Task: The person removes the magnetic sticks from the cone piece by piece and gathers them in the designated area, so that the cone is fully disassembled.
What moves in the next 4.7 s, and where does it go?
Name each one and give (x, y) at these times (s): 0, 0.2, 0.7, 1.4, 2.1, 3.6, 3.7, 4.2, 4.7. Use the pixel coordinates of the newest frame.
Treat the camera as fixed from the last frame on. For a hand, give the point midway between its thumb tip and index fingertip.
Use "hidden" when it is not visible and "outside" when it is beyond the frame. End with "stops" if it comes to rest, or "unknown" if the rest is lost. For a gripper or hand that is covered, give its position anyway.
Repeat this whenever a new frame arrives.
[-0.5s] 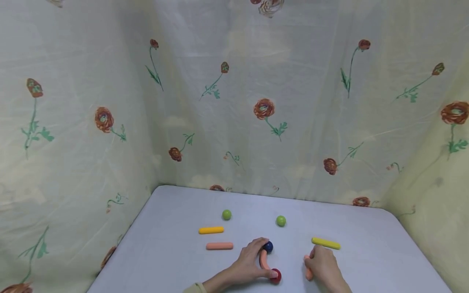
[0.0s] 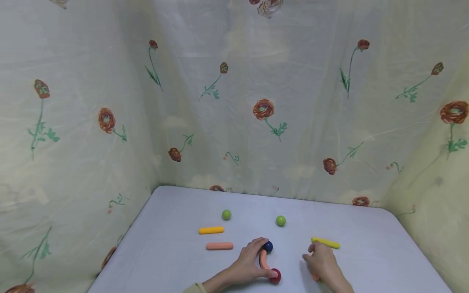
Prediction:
red ball: (276, 276) (274, 276) (277, 273) (279, 271) (285, 267) (268, 224) stops
dark blue ball: (267, 247) (267, 247) (262, 246) (259, 249) (261, 249) (259, 249) (260, 249) (261, 256) (264, 261)
curved pink stick: (263, 260) (263, 259) (263, 264) (263, 265) (264, 266) (262, 265) (261, 265) (275, 256) (274, 255)
left hand: (275, 247) (274, 244) (270, 243) (268, 246) (268, 246) (265, 237) (265, 237) (266, 246) (268, 250)
right hand: (305, 251) (287, 256) (279, 262) (282, 262) (285, 256) (269, 260) (268, 264) (283, 245) (277, 244)

